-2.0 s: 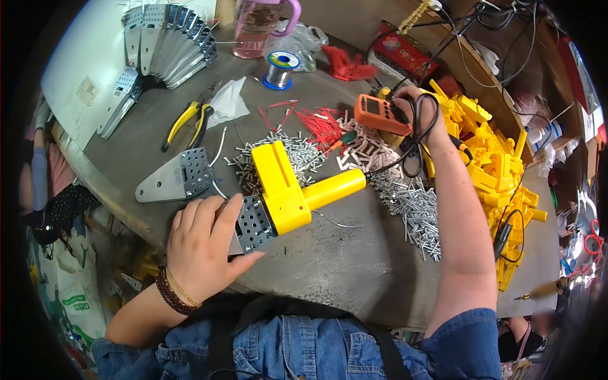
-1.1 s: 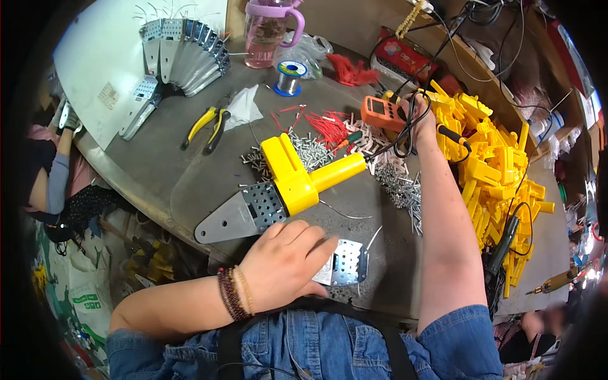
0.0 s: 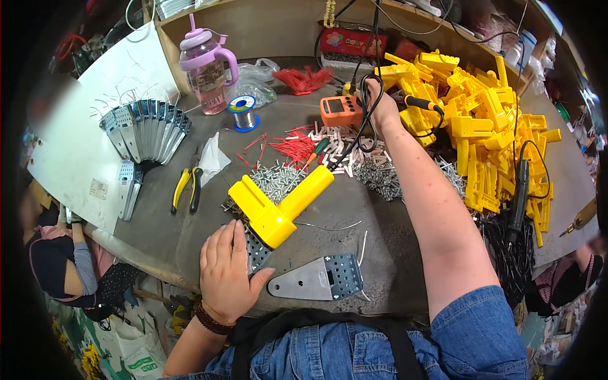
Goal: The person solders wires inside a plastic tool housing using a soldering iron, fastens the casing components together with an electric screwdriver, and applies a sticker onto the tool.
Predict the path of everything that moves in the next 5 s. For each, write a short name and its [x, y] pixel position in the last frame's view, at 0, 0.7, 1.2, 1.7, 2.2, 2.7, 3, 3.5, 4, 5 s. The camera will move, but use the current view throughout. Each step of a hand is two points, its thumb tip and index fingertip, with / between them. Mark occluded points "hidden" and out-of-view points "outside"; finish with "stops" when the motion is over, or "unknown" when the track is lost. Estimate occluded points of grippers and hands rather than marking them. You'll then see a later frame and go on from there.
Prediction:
assembled yellow pipe welder with black cord: [268, 217] [194, 293] [180, 331] [180, 331] hidden hidden hidden hidden hidden hidden
metal heating plate with white wires: [318, 278] [318, 278] [318, 278] [318, 278] [318, 290] [319, 282] [328, 288] [317, 285] [311, 288] [318, 284]
black plastic ring: hidden hidden hidden hidden [416, 265] [390, 276] [353, 289] [342, 287] [339, 290] hidden
yellow plastic tool housing: [478, 128] [478, 128] [478, 128] [478, 128] [478, 128] [478, 128] [478, 128] [478, 128] [480, 129] [347, 261]
left hand: [268, 270]/[237, 225] [199, 353]/[144, 268] [132, 320]/[139, 324] [217, 358]/[205, 343] [355, 289]/[354, 259] [368, 284]/[365, 281] [351, 302]/[358, 255] [343, 303]/[358, 265] [344, 306]/[356, 271] [299, 282]/[290, 249]
right hand: [361, 93]/[361, 82] [294, 104]/[291, 95] [408, 133]/[403, 127] [416, 130]/[413, 121] [427, 274]/[427, 274] [400, 289]/[398, 261] [371, 302]/[369, 275] [378, 297]/[386, 291] [500, 146]/[500, 127] [438, 230]/[445, 230]

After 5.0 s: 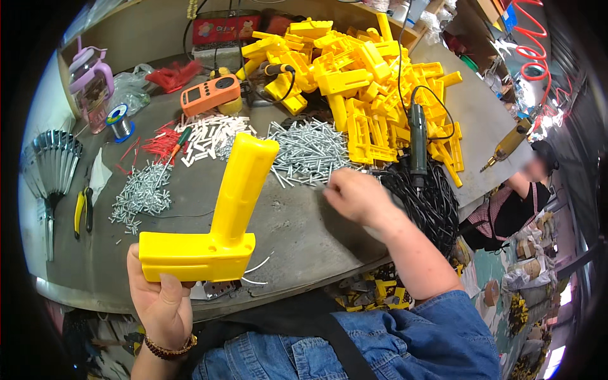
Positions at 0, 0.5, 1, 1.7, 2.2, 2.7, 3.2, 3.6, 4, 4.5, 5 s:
metal heating plate with white wires: [201, 288] [201, 288] [201, 288] [201, 288] [201, 288] [201, 288] [198, 280] [201, 279] [201, 279] [195, 276] [189, 275]
black plastic ring: hidden hidden hidden [226, 258] [226, 258] [226, 258] [233, 265] [237, 269] [235, 270] hidden hidden
yellow plastic tool housing: [217, 242] [226, 255] [239, 266] [238, 284] [243, 282] [221, 294] [265, 242] [255, 245] [258, 239] [251, 246] [253, 257]
long silver screw: hidden hidden [323, 199] [297, 255] [289, 257] [267, 258] [250, 259] [236, 253] [237, 246] hidden hidden
long silver screw: hidden hidden hidden hidden [307, 272] [262, 285] [265, 288] [244, 278] [246, 274] hidden hidden
left hand: [162, 270]/[155, 239] [176, 281]/[167, 252] [192, 295]/[177, 254] [230, 322]/[191, 303] [234, 316]/[197, 300] [228, 319]/[196, 286] [251, 293]/[234, 247] [244, 290]/[231, 246] [243, 286]/[230, 237] [255, 287]/[248, 230] [265, 280]/[253, 249]
right hand: [327, 192]/[336, 191] [331, 177]/[340, 181] [327, 207]/[337, 206] [302, 270]/[305, 252] [330, 268]/[314, 255] [285, 297]/[251, 277] [327, 252]/[305, 233] [301, 265]/[280, 243] [303, 259]/[285, 237] [292, 265]/[275, 245] [410, 141]/[428, 134]

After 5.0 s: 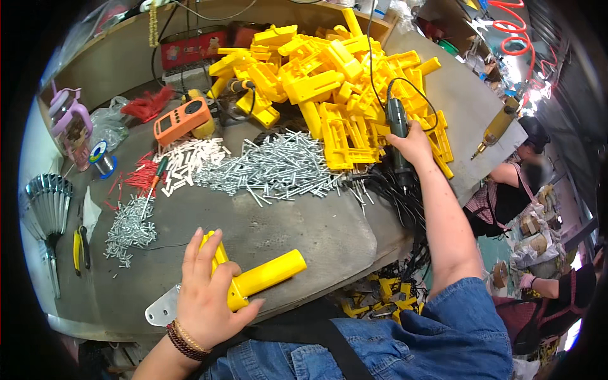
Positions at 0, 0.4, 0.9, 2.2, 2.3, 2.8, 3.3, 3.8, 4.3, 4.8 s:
metal heating plate with white wires: [179, 304] [174, 306] [175, 305] [178, 308] [178, 308] [177, 311] [178, 309] [179, 307] [184, 311] [187, 313]
yellow plastic tool housing: [236, 281] [235, 283] [234, 281] [207, 285] stops
dark green electric screwdriver: [399, 141] [426, 183] [327, 257] [303, 268] [307, 266] [294, 279] [294, 279] [293, 279] [326, 252] [274, 236]
left hand: [252, 302]/[233, 274] [251, 300]/[234, 274] [253, 297]/[239, 270] [188, 187]/[189, 181] [176, 217]/[175, 209] [203, 320]/[196, 314] [206, 319]/[198, 311] [213, 317]/[200, 316] [197, 284]/[187, 278] [190, 272]/[185, 273]
right hand: [389, 137]/[408, 127] [454, 191]/[427, 131] [389, 232]/[370, 203] [369, 269]/[352, 219] [374, 267]/[359, 222] [370, 264]/[358, 222] [373, 265]/[360, 223] [375, 271]/[361, 224] [415, 228]/[384, 183] [363, 222]/[336, 195]

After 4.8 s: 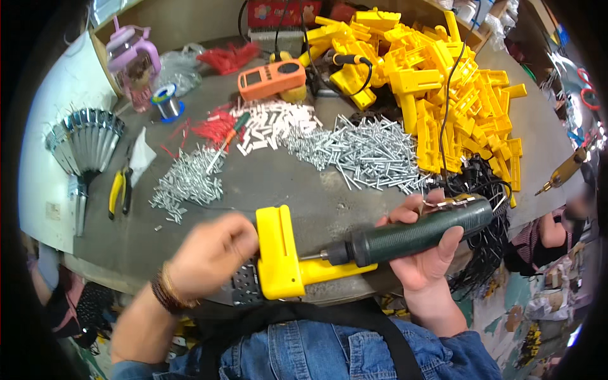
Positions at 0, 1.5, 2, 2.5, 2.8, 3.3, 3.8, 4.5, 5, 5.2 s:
metal heating plate with white wires: [233, 283] [228, 287] [226, 286] [226, 293] [218, 290] [218, 287] stops
dark green electric screwdriver: [413, 235] [398, 229] [400, 221] [390, 226] [399, 222] [404, 223] [400, 221] [408, 211] [402, 227] [403, 231]
yellow and black pliers: [121, 188] [121, 188] [121, 188] [121, 188] [121, 188] [121, 188] [123, 186] [59, 200] [132, 197] [130, 208]
left hand: [255, 242]/[248, 242] [224, 275]/[224, 271] [235, 271]/[231, 265] [224, 271]/[226, 268] [241, 271]/[242, 266] [240, 273]/[244, 267] [130, 203]/[117, 201] [60, 191]/[77, 174] [88, 227]/[166, 130] [103, 203]/[181, 136]
right hand: [461, 234]/[441, 199] [440, 236]/[426, 197] [421, 225]/[410, 195] [416, 227]/[411, 198] [433, 226]/[422, 192] [440, 227]/[426, 199] [439, 221]/[421, 184] [425, 210]/[420, 185] [435, 222]/[420, 185] [440, 227]/[423, 187]

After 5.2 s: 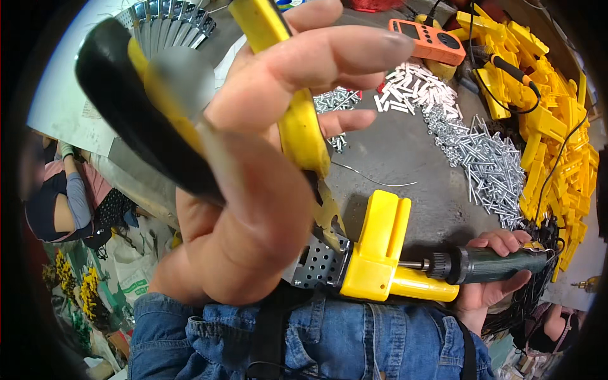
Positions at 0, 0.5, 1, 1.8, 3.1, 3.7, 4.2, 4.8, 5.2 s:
metal heating plate with white wires: [309, 258] [309, 258] [309, 258] [309, 258] [358, 186] [342, 171] [337, 174] [338, 169] [340, 174]
yellow plastic tool housing: [380, 256] [380, 256] [380, 256] [380, 256] [421, 233] [420, 202] [420, 210] [421, 205] [424, 209]
dark green electric screwdriver: [492, 264] [489, 261] [490, 269] [553, 227] stops
yellow and black pliers: [252, 142] [338, 119] [318, 103] [154, 122] [149, 153] stops
left hand: [327, 193]/[368, 62] outside/[367, 57] [451, 142]/[349, 46] [137, 133]/[137, 124] [323, 191]/[327, 177] [282, 170]/[288, 148] [272, 173]/[276, 155] [265, 169]/[273, 151] [261, 175]/[271, 157]
right hand: [526, 282]/[528, 237] [524, 280]/[526, 235] [518, 300]/[533, 249] [510, 244]/[535, 215] unknown

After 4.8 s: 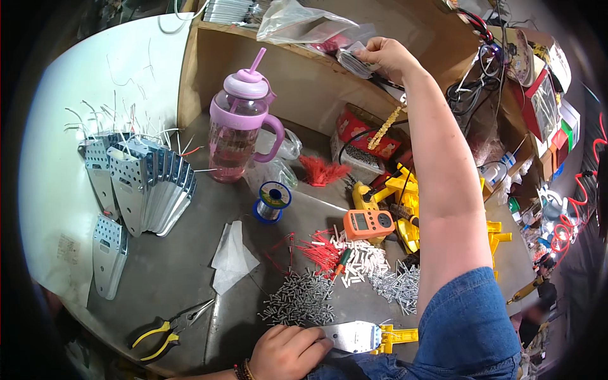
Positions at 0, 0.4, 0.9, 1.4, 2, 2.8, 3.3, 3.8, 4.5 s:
rubber-banded stack of sticker sheets: [354, 63] [352, 61] [351, 60] [366, 35] [263, 368] [279, 378] [371, 347] [399, 263] [436, 101]
sheet of round green stickers: hidden hidden hidden hidden hidden [439, 329] [414, 314] [417, 323] [418, 349]
left hand: [321, 351]/[327, 342] [321, 355]/[326, 345] [323, 355]/[326, 346] [319, 354]/[325, 344] [247, 364]/[263, 281] [247, 350]/[281, 296] outside/[349, 363] [350, 272]/[339, 253] [399, 362]/[420, 307]
right hand: [351, 53]/[363, 57] [349, 58]/[359, 58] [346, 62]/[352, 57] [381, 22]/[390, 13] [369, 360]/[352, 356] [486, 320]/[481, 314] [448, 317]/[442, 315] [448, 331]/[444, 329] [440, 336]/[437, 336]

